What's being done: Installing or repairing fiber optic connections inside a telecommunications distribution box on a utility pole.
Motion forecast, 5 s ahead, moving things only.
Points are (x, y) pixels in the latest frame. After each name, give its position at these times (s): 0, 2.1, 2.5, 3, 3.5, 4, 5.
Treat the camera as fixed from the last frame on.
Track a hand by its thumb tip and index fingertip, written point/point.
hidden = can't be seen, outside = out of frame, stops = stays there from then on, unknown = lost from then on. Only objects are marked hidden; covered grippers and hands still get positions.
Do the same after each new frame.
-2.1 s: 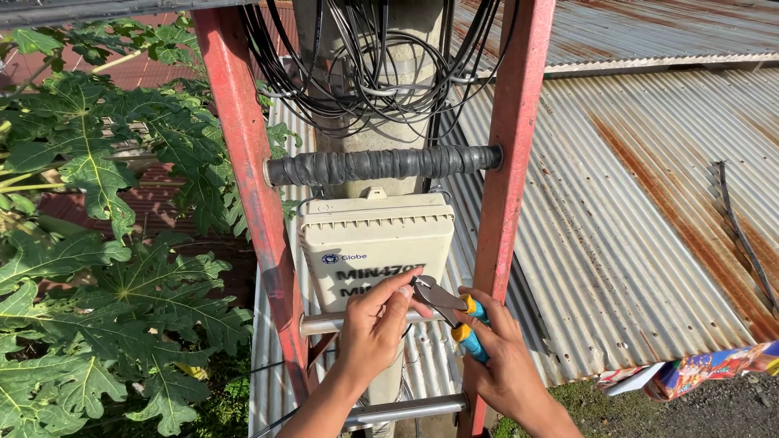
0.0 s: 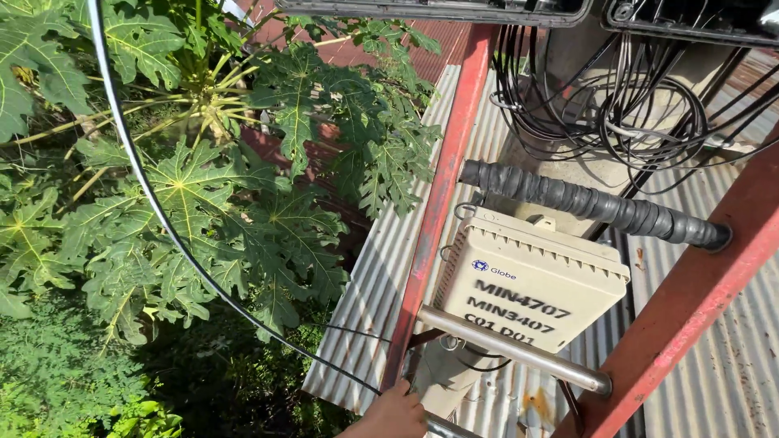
black fiber optic drop cable: (183, 249) (278, 370) (358, 201) (374, 180) (412, 181) (415, 204) (407, 227)
left hand: (412, 429)/(406, 427) outside (309, 409)/(304, 381) (303, 393)/(296, 381) (317, 389)/(318, 362) (267, 430)/(254, 416) outside/(272, 429)

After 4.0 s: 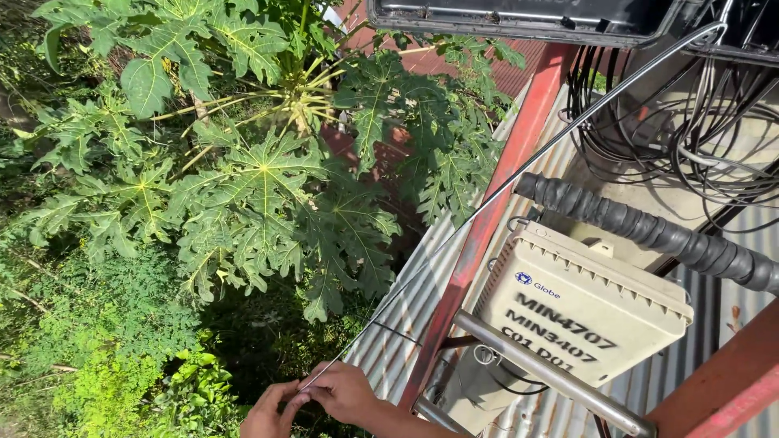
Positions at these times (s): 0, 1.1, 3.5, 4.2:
black fiber optic drop cable: (475, 215) (468, 234) (672, 230) (563, 241)
left hand: (306, 396)/(297, 381) (301, 401)/(311, 394) unknown
right hand: (308, 391)/(303, 386) (319, 394)/(312, 388) (733, 17)/outside (662, 83)/(717, 35)

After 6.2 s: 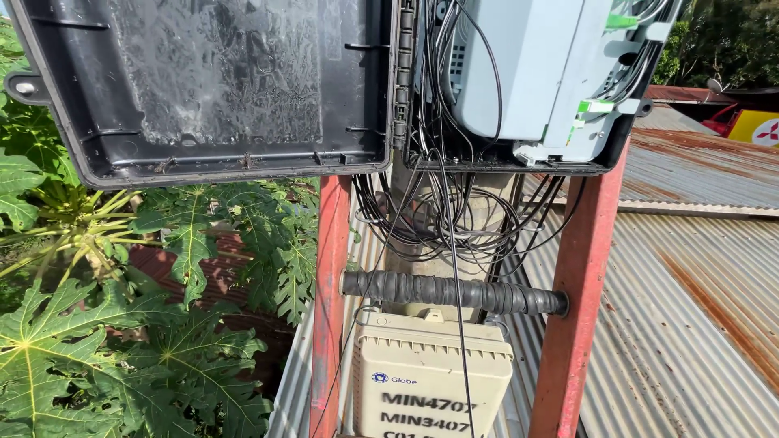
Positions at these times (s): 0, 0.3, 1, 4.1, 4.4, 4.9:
cutting pliers with blue and yellow handles: hidden hidden (472, 204) hidden outside (583, 294)
black fiber optic drop cable: (458, 286) (458, 286) (451, 275) (516, 139) (531, 105) (603, 146)

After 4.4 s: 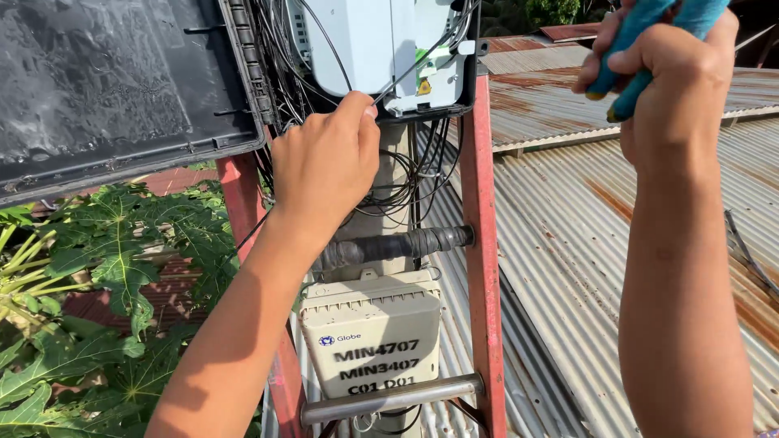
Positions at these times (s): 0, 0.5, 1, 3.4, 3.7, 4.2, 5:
cutting pliers with blue and yellow handles: (657, 30) (452, 240) (444, 263) hidden hidden hidden hidden
black fiber optic drop cable: (408, 73) (479, 102) (458, 126) outside stops
left hand: (366, 114)/(363, 111) (389, 183)/(399, 160) (374, 213)/(389, 185) outside outside outside outside
right hand: (633, 64)/(638, 25) (478, 300)/(450, 264) (473, 321)/(439, 284) outside outside outside outside

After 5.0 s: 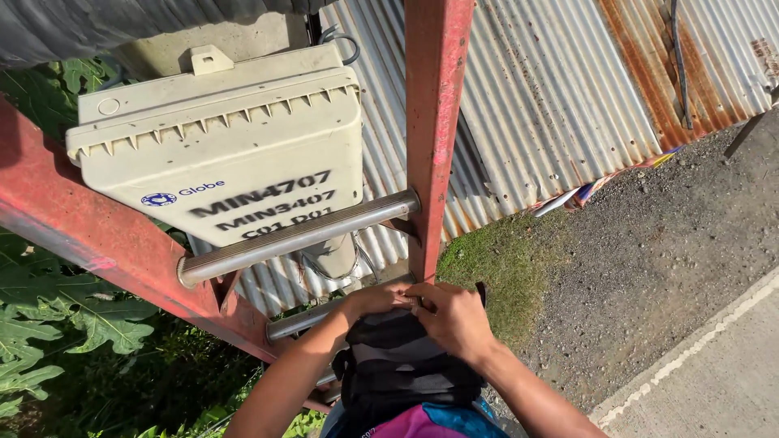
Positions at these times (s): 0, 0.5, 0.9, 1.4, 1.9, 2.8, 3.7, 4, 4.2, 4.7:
silver and blue fiber cleaver: hidden hidden (379, 327) (374, 329) (380, 324) (367, 349) (257, 115) (202, 101) (166, 91) (188, 53)
left hand: (419, 305)/(428, 305) (424, 276)/(432, 282) (395, 257)/(400, 258) (393, 261)/(396, 263) (391, 265)/(393, 267) (376, 267)/(383, 266) (370, 273)/(377, 271) (363, 288)/(371, 293) (357, 304)/(365, 308) (363, 295)/(372, 300)
right hand: (416, 308)/(415, 284) (339, 365)/(319, 354) (413, 376)/(401, 357) (394, 356)/(377, 311) (396, 350)/(385, 300) (383, 363)/(374, 316) (286, 153)/(315, 93) unknown

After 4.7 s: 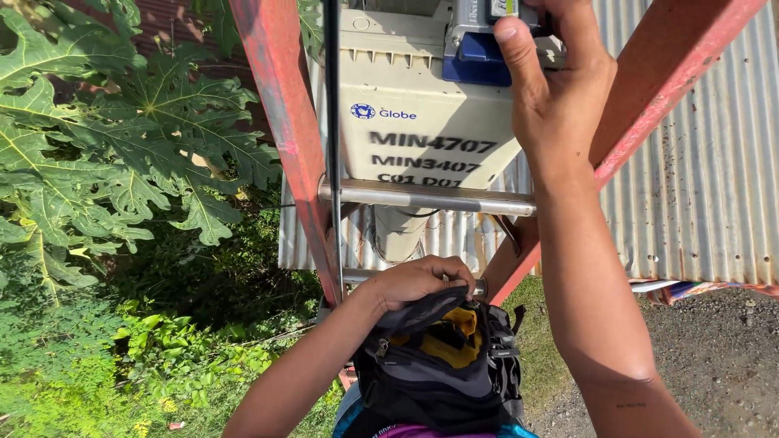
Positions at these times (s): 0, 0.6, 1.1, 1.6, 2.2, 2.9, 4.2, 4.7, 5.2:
black fiber optic drop cable: (333, 146) (333, 146) (333, 146) (333, 146) (333, 146) (333, 146) (312, 291) (352, 274) (323, 300)
silver and blue fiber cleaver: (489, 34) (495, 62) stops
small black cable stripper: hidden hidden hidden hidden hidden hidden (459, 291) (452, 270) (444, 277)
left hand: (466, 286)/(472, 295) (443, 271)/(447, 280) (413, 287)/(422, 279) (431, 289)/(438, 268) (362, 337)/(370, 340) (354, 332)/(365, 292) (420, 269)/(427, 255) (412, 255)/(418, 239) (407, 255)/(410, 236)
right hand: (499, 22)/(530, 6) (440, 331)/(446, 301) (436, 412)/(436, 387) (418, 337)/(418, 324) (420, 324)/(423, 323) (429, 347)/(415, 323) (439, 303)/(441, 258) (431, 284)/(434, 234) (422, 294)/(424, 237)

